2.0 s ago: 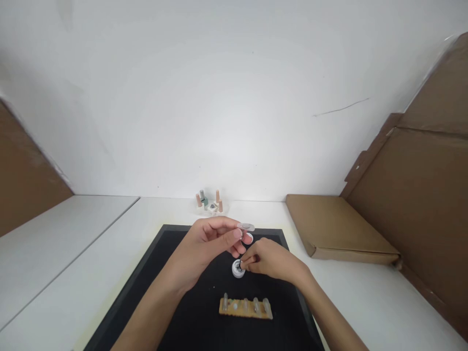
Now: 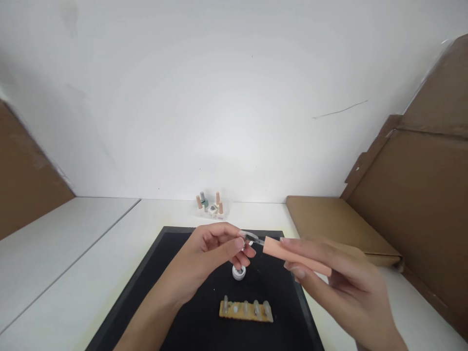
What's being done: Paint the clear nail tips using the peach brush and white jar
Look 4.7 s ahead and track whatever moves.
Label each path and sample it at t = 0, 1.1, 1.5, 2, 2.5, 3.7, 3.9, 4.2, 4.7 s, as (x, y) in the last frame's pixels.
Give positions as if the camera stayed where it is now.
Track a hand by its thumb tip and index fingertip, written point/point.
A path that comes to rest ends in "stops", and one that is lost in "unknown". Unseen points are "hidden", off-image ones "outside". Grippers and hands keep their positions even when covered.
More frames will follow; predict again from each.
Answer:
peach-handled nail brush: (291, 255) (304, 259) (291, 257) (323, 267) (307, 270) (305, 281) (324, 284) (304, 285) (306, 288)
clear nail tip on a small stand: (249, 236) (246, 236) (248, 235) (244, 239) (250, 244) (259, 250) stops
left hand: (252, 240)/(252, 248) (248, 239)/(250, 248) (250, 239)/(251, 249) (245, 242)/(247, 249) (251, 245)/(251, 254) (260, 250)/(260, 258) stops
right hand: (288, 260)/(276, 242) (301, 261)/(289, 248) (300, 262)/(281, 261) (309, 265)/(301, 265) (296, 268)/(283, 263) (301, 275)/(283, 280) (311, 275)/(296, 278) (302, 275)/(283, 281) (301, 282)/(281, 289)

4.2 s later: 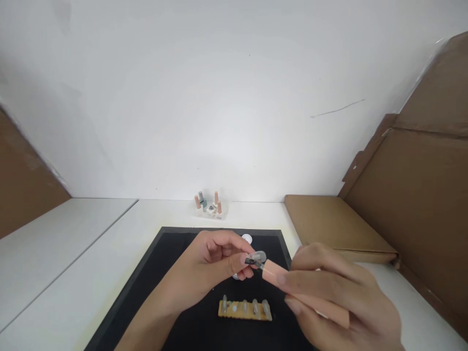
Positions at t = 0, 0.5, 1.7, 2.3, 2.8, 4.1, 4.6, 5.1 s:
peach-handled nail brush: (300, 291) (302, 293) (304, 301) (307, 292) (299, 291) (313, 302) (308, 297) (309, 297)
clear nail tip on a small stand: (257, 257) (257, 258) (256, 253) (255, 252) (254, 249) (253, 247) stops
left hand: (259, 255)/(258, 261) (258, 255)/(258, 260) (256, 253)/(255, 259) (253, 253)/(252, 259) (251, 248)/(252, 256) (249, 246)/(250, 258) stops

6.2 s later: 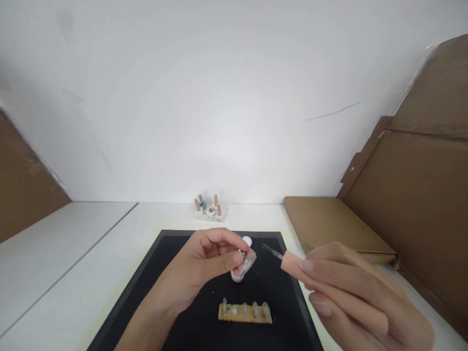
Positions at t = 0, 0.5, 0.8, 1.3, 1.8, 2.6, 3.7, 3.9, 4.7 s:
peach-handled nail brush: (326, 288) (326, 285) (323, 286) (317, 272) (318, 270) (324, 279) (311, 273) (311, 269) (307, 274)
clear nail tip on a small stand: (248, 260) (251, 259) (253, 261) (260, 283) (256, 272) (259, 275) (268, 284) (268, 289) (261, 260)
left hand: (248, 253)/(250, 254) (251, 253)/(252, 249) (253, 253)/(252, 250) (260, 275)/(260, 274) (255, 263)/(256, 262) (258, 267)/(259, 266) (262, 279)/(263, 278) (261, 283)/(262, 281) (259, 265)/(252, 260)
right hand: (305, 283)/(296, 266) (304, 276)/(291, 271) (316, 295)/(288, 287) (308, 275)/(290, 277) (292, 270)/(290, 277) (292, 278)/(291, 284) (291, 281)/(291, 287) (291, 273)/(291, 281) (295, 273)/(275, 267)

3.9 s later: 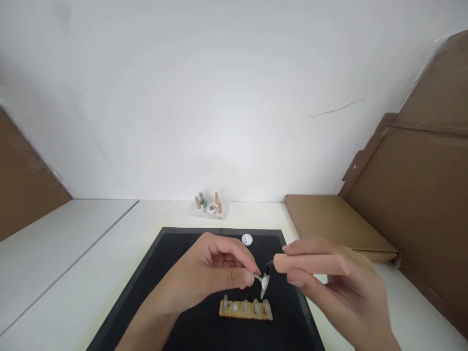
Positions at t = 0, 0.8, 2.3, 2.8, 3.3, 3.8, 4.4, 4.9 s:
peach-handled nail brush: (307, 264) (303, 269) (301, 269) (308, 275) (301, 274) (314, 273) (304, 284) (303, 273)
clear nail tip on a small stand: (264, 284) (258, 256) (256, 250) (247, 243) (251, 251) (247, 258) (248, 253) (252, 259)
left hand: (258, 278)/(258, 276) (256, 260)/(249, 255) (254, 254)/(247, 250) (248, 246)/(242, 243) (252, 250)/(245, 246) (251, 253)/(244, 249) (253, 249)/(244, 245) (256, 256)/(246, 249)
right hand: (287, 268)/(288, 276) (291, 269)/(271, 262) (289, 268)/(269, 256) (293, 272)/(278, 270) (287, 273)/(270, 264) (289, 270)/(276, 269) (287, 282)/(275, 283) (285, 275)/(271, 263)

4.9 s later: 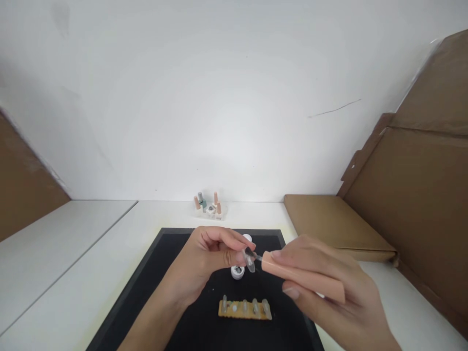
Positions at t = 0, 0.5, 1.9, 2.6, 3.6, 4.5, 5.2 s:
peach-handled nail brush: (298, 275) (300, 276) (301, 289) (302, 280) (304, 299) (304, 291) (303, 304)
right hand: (281, 277)/(266, 265) (283, 278)/(270, 268) (282, 283)/(272, 287) (286, 275)/(268, 272) (289, 285)/(265, 292) (281, 281)/(266, 274) (275, 305)/(269, 293)

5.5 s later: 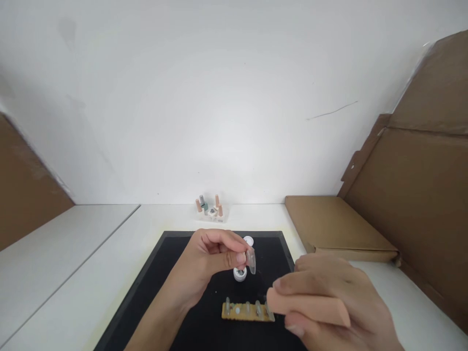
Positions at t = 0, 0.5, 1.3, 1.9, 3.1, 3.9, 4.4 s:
peach-handled nail brush: (304, 305) (306, 294) (305, 300) (308, 286) (306, 289) (310, 296) (310, 297)
right hand: (288, 307)/(278, 295) (298, 302)/(278, 282) (296, 303)/(277, 285) (291, 292)/(270, 274) (294, 298)/(272, 259) (297, 319)/(271, 264) (297, 314)/(271, 277)

